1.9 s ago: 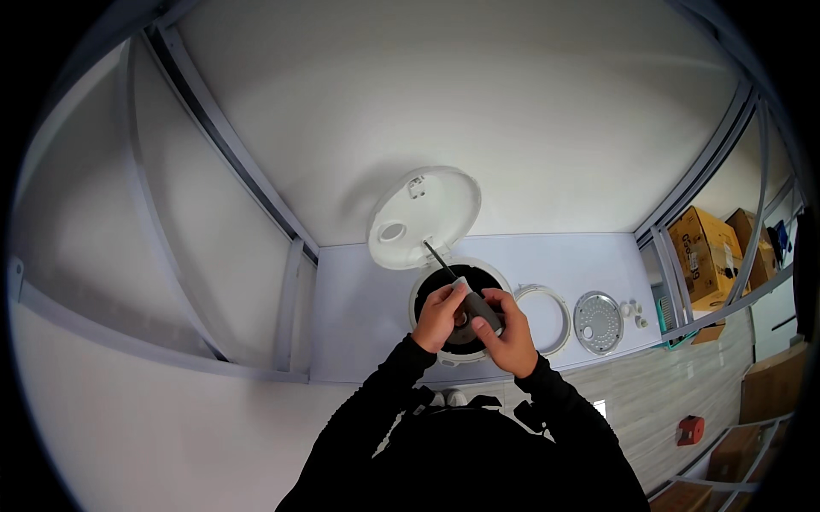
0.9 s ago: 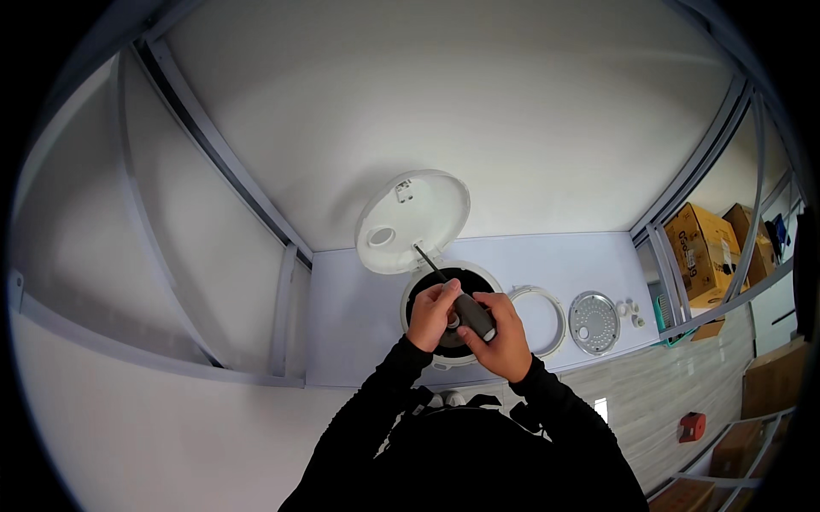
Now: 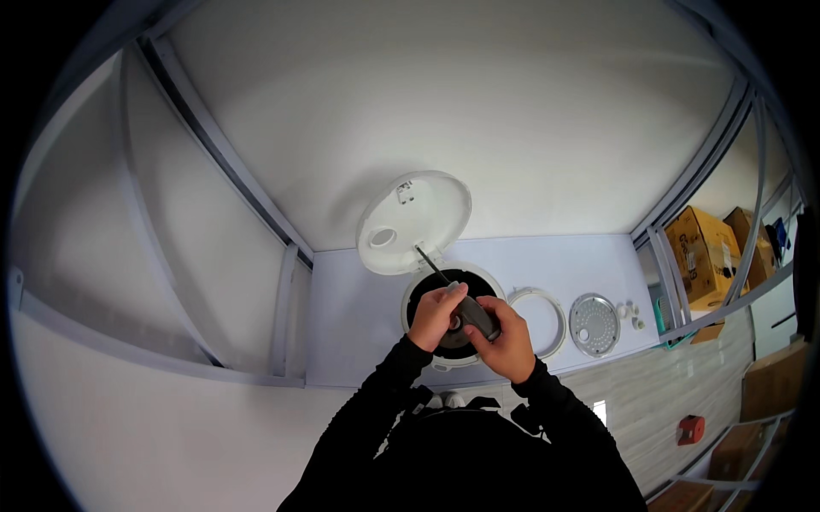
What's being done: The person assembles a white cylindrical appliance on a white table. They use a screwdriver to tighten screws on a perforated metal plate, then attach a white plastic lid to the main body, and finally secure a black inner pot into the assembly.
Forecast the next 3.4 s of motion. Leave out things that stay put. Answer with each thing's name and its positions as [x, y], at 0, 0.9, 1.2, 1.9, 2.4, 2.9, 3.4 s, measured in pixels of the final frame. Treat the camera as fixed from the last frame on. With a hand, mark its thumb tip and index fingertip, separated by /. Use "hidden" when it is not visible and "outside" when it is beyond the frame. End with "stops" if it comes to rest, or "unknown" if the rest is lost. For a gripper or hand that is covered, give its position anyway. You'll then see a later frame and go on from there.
gray-handled screwdriver: [456, 291] [459, 289] [457, 289] [464, 293] [487, 295] [474, 272] [464, 255]
left hand: [461, 283]/[460, 303] [453, 283]/[455, 300] [453, 282]/[451, 303] [411, 253]/[427, 257] [424, 266]/[428, 266] [447, 263]/[461, 275] [445, 246]/[455, 270]
right hand: [470, 326]/[481, 298] [473, 322]/[484, 293] [471, 324]/[476, 297] [485, 326]/[488, 302] [509, 329]/[513, 306] [490, 311]/[500, 288] [476, 297]/[484, 265]

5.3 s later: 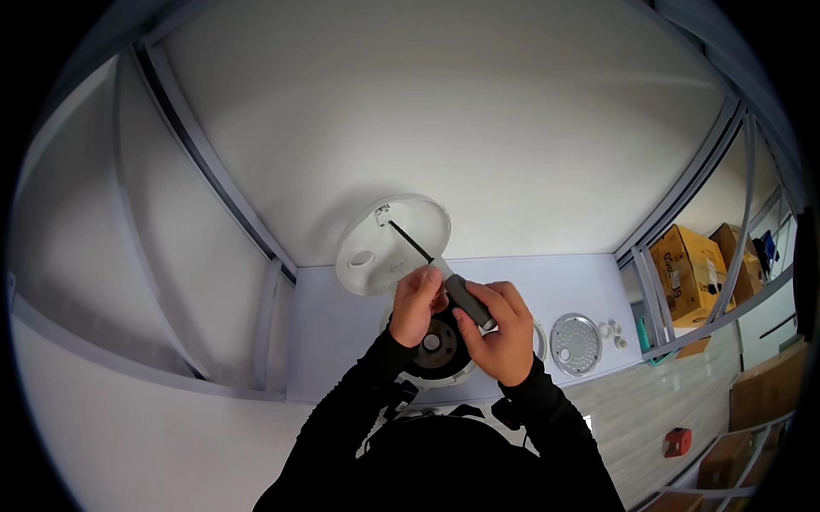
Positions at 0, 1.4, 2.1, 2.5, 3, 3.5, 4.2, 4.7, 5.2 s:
gray-handled screwdriver: [441, 269] [441, 268] [449, 268] [446, 269] [451, 273] [462, 281] [464, 284] [446, 276] [441, 275]
left hand: [432, 266]/[447, 280] [442, 274]/[452, 278] [442, 268]/[461, 271] [449, 271]/[458, 280] [446, 282]/[461, 275] [402, 261]/[436, 255] [401, 263]/[415, 271] [398, 271]/[412, 282] [411, 276]/[410, 299]
right hand: [461, 311]/[471, 287] [460, 309]/[477, 282] [468, 306]/[485, 282] [465, 313]/[480, 288] [468, 312]/[483, 285] [487, 313]/[490, 298] [496, 309]/[496, 300] [473, 306]/[479, 294] [467, 304]/[475, 292]

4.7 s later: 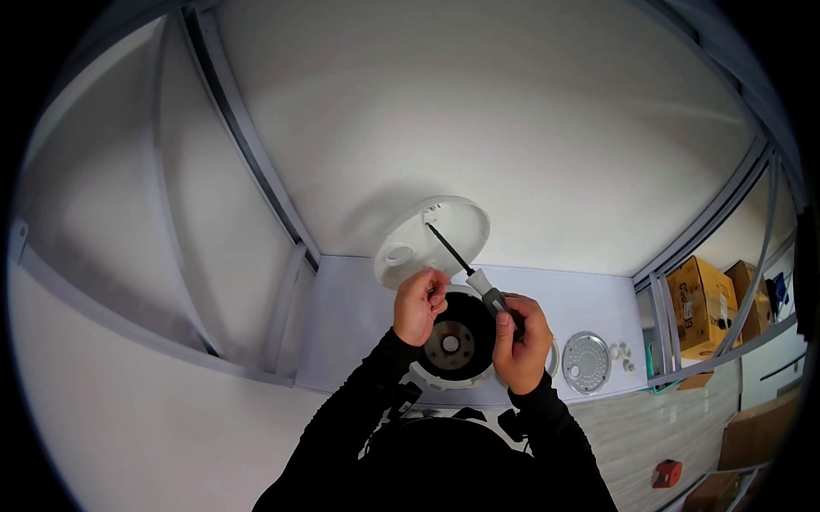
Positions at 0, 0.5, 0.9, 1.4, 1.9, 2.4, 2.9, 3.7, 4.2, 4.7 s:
gray-handled screwdriver: [478, 280] [474, 279] [473, 280] [472, 279] [464, 279] [460, 281] [465, 280] [460, 282] stops
left hand: [428, 271]/[441, 283] [441, 277]/[437, 300] [453, 275]/[459, 281] [456, 277]/[463, 284] [455, 279]/[464, 280] [455, 283]/[471, 284] [451, 284]/[466, 292] [460, 288]/[466, 301] [459, 296]/[463, 306] [451, 296]/[463, 309]
right hand: [501, 313]/[508, 302] [496, 311]/[504, 300] [495, 311]/[504, 301] [492, 310]/[503, 298] [484, 313]/[484, 295] [472, 330]/[476, 304] [474, 328]/[485, 309] stops

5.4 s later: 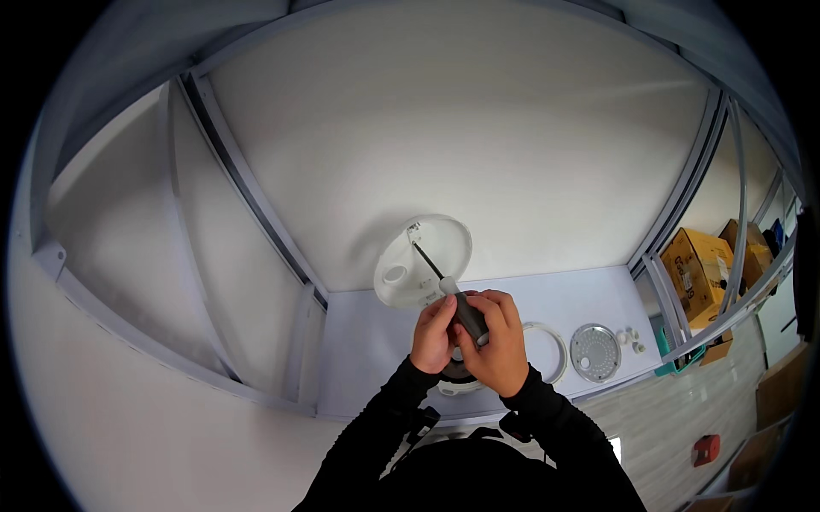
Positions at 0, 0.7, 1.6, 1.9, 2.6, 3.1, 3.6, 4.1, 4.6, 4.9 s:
gray-handled screwdriver: [450, 288] [454, 286] [473, 299] [496, 320] [572, 312] [615, 311] [620, 311] [614, 311] [603, 313] [598, 314]
left hand: [446, 296]/[470, 297] [440, 289]/[458, 299] [426, 278]/[450, 277] [430, 284]/[444, 287] [507, 316]/[513, 325] [539, 354]/[534, 352] [516, 362]/[521, 358] [521, 360]/[529, 355] [520, 363]/[523, 344] [515, 365]/[517, 346]
right hand: [460, 327]/[472, 297] [470, 323]/[474, 298] [495, 336]/[498, 316] [522, 347]/[526, 328] [589, 343]/[599, 327] [631, 333]/[636, 318] [637, 328]/[639, 316] [631, 326]/[633, 313] [622, 327]/[623, 313] [618, 327]/[619, 314]

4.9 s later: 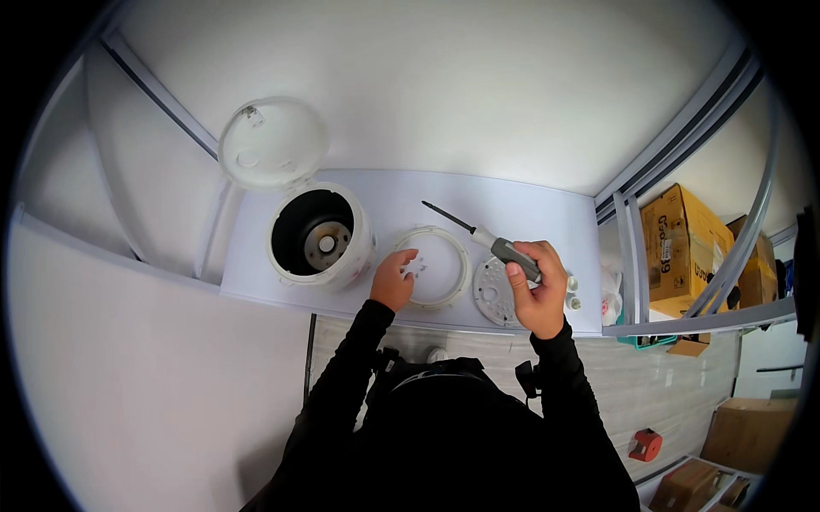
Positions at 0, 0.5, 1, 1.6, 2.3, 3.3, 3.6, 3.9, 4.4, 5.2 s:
gray-handled screwdriver: [483, 237] [527, 212] [429, 253] [352, 241] [362, 255] [368, 246] stops
white rice cooker lid: [272, 142] [272, 142] [272, 142] [272, 142] [284, 182] [302, 229] [307, 230] [307, 230] [314, 228] [314, 228]
white plastic lid handle: hidden hidden hidden hidden [285, 165] [306, 219] [306, 219] [306, 217] [318, 224] [317, 221]
left hand: [409, 274]/[415, 252] [413, 270]/[412, 255] [348, 250]/[347, 237] [248, 177]/[225, 146] [260, 204]/[254, 181] [320, 264]/[308, 231] [327, 262]/[316, 232] [325, 249]/[306, 217] [321, 212]/[311, 198] [323, 204]/[311, 181]
right hand: [509, 264]/[517, 246] [517, 257]/[525, 234] [405, 267]/[418, 259] [330, 250]/[328, 230] [332, 248]/[345, 211] [345, 264]/[359, 235] [344, 266]/[357, 236] [344, 265]/[359, 234] stops

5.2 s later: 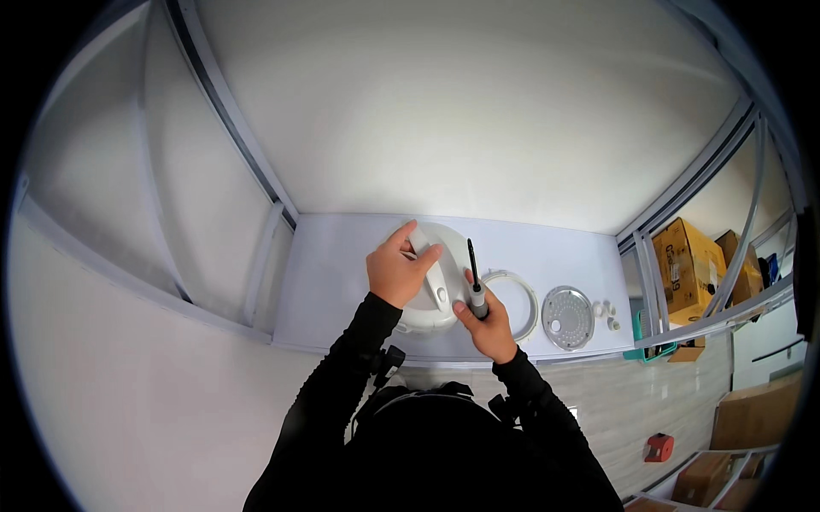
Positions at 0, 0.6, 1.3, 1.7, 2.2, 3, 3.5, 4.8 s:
gray-handled screwdriver: [477, 291] [478, 291] [468, 292] [473, 290] [469, 288] [567, 289] [593, 321] [500, 288]
white plastic lid handle: [430, 266] [430, 261] [416, 241] [423, 246] [420, 257] [524, 283] [526, 293] [538, 294]
left hand: [438, 250]/[414, 225] [448, 305]/[449, 259] [438, 284]/[425, 234] [444, 289]/[432, 239] [438, 285]/[422, 242] [517, 328]/[524, 281] [513, 328]/[525, 306] [380, 276]/[362, 256]
right hand: [455, 308]/[465, 278] [455, 307]/[465, 279] [453, 308]/[466, 273] [461, 306]/[473, 272] [459, 304]/[466, 273] [545, 297]/[547, 288] [576, 324]/[579, 319] [488, 307]/[493, 291]

